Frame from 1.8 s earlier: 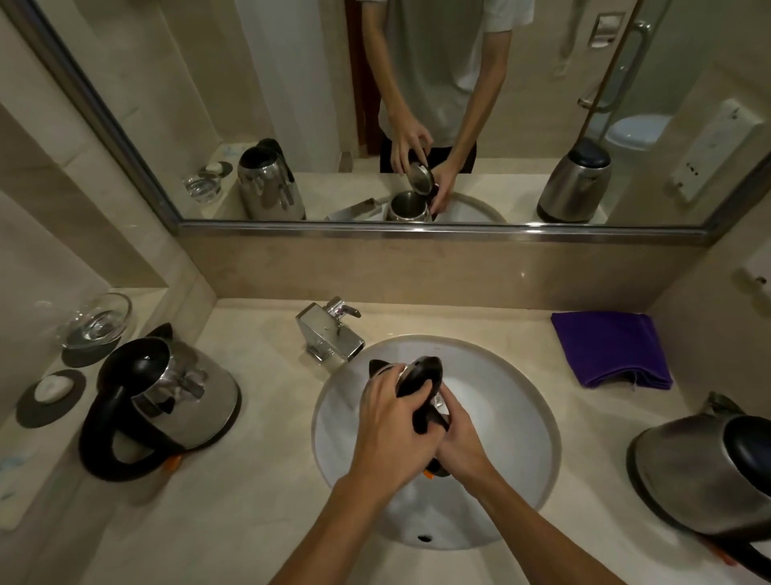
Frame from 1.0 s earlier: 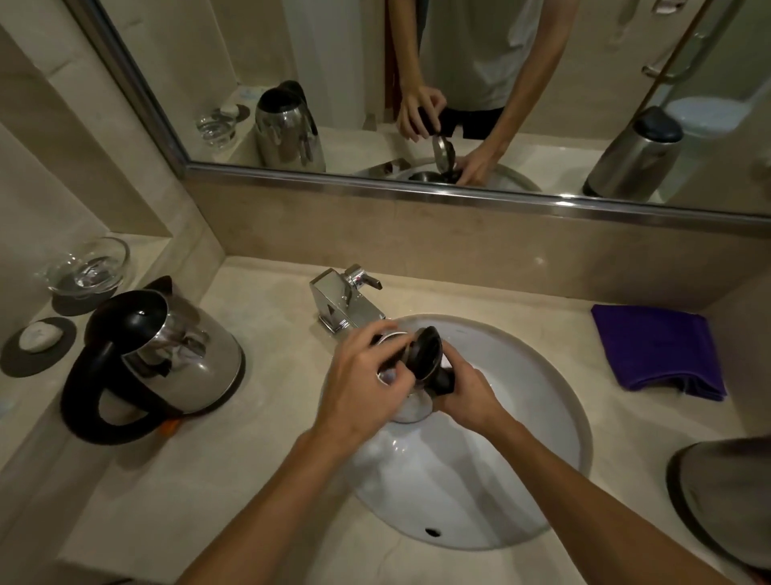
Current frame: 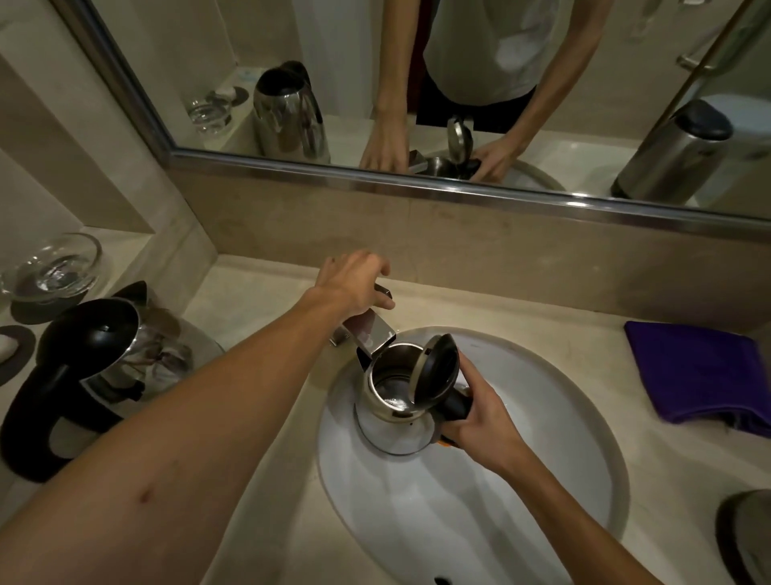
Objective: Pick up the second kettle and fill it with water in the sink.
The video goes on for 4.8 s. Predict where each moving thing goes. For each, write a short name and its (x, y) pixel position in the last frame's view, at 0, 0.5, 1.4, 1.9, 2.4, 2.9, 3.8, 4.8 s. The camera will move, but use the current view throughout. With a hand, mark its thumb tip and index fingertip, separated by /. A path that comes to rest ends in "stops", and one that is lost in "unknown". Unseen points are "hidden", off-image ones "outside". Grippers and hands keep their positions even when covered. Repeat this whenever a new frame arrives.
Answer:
left hand: (394, 300)/(386, 269) (401, 296)/(389, 260) (401, 278)/(393, 267) (400, 280)/(397, 273) (394, 284)/(394, 266) (344, 301)/(342, 278) (354, 399)/(354, 347) (362, 422)/(353, 369)
right hand: (434, 429)/(443, 341) (440, 419)/(436, 333) (444, 422)/(432, 344) (446, 419)/(435, 344) (448, 417)/(438, 343) (446, 419)/(438, 344) (434, 414)/(432, 334) (418, 415)/(426, 337)

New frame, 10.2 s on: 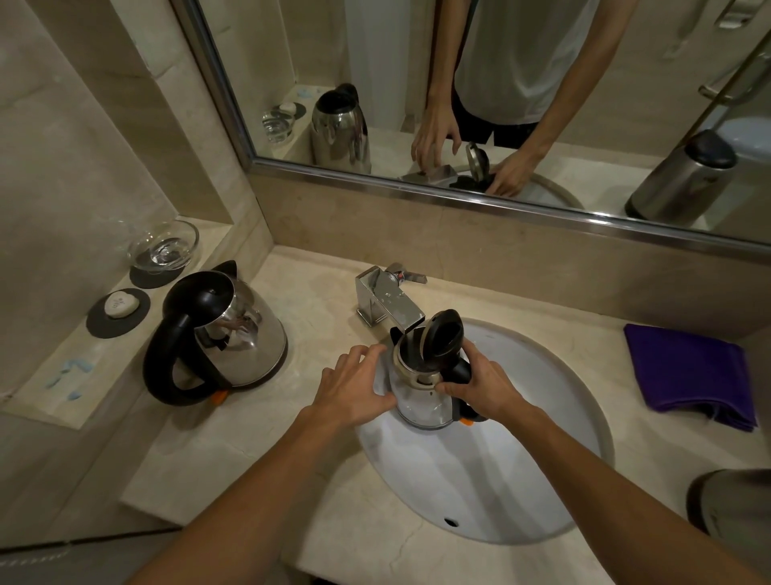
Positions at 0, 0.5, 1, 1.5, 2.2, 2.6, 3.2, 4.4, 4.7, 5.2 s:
left hand: (395, 389)/(385, 341) (396, 394)/(387, 347) (403, 390)/(392, 340) (406, 400)/(392, 355) (411, 401)/(395, 353) (402, 405)/(382, 356) (402, 397)/(380, 350) (396, 401)/(375, 350) stops

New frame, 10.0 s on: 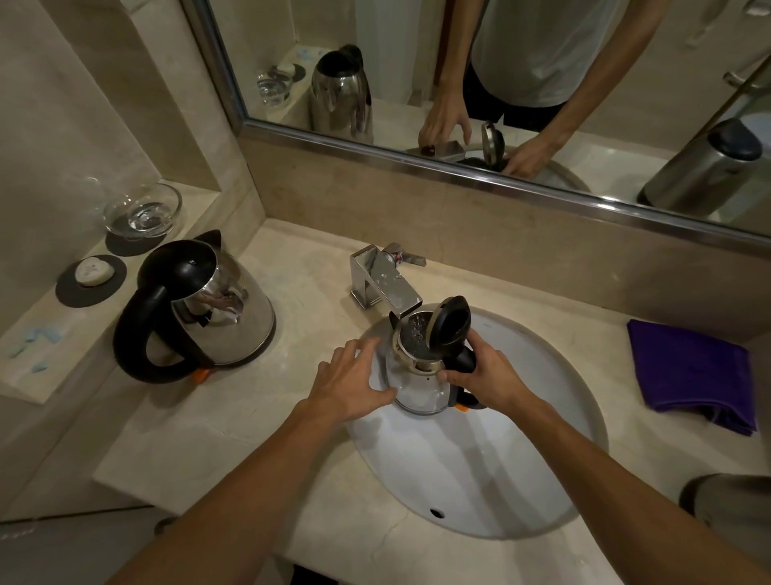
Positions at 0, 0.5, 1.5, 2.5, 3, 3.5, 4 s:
left hand: (395, 387)/(378, 334) (390, 387)/(372, 336) (390, 389)/(371, 337) (389, 389)/(371, 337) (389, 390)/(371, 339) (381, 382)/(366, 331) (361, 324)/(371, 289)

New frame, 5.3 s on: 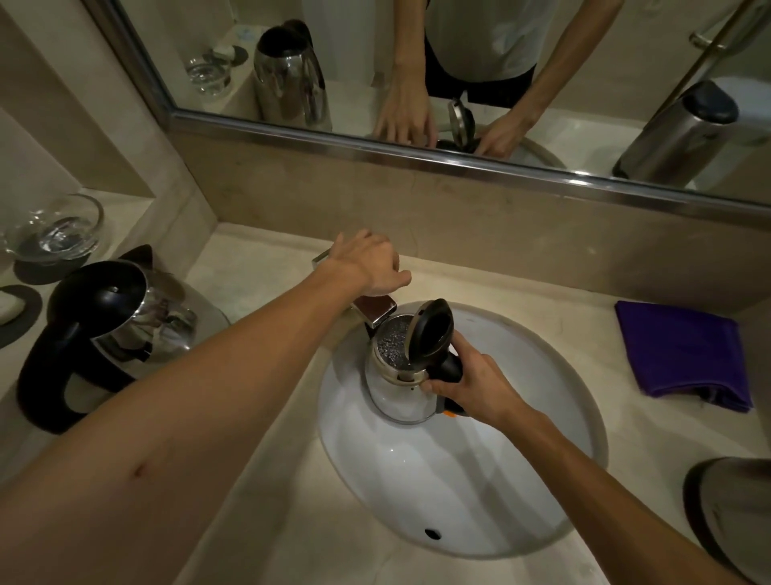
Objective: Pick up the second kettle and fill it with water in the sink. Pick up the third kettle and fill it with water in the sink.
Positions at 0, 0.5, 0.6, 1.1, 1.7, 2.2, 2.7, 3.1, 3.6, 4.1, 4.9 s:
steel kettle with black lid and handle: (407, 368) (414, 380) (415, 383) (476, 405) outside outside outside outside outside outside hidden
left hand: (406, 272)/(393, 273) (367, 295)/(368, 264) (387, 309)/(386, 280) (516, 359)/(468, 269) outside/(700, 346) outside/(769, 462) outside/(727, 494) outside/(748, 473) outside/(767, 451) (612, 365)/(605, 286) (57, 361)/(47, 294)
right hand: (422, 383)/(432, 321) (425, 393)/(455, 336) (423, 397)/(461, 340) (466, 414)/(541, 351) outside outside outside outside outside (696, 416)/(697, 348) (100, 383)/(156, 306)

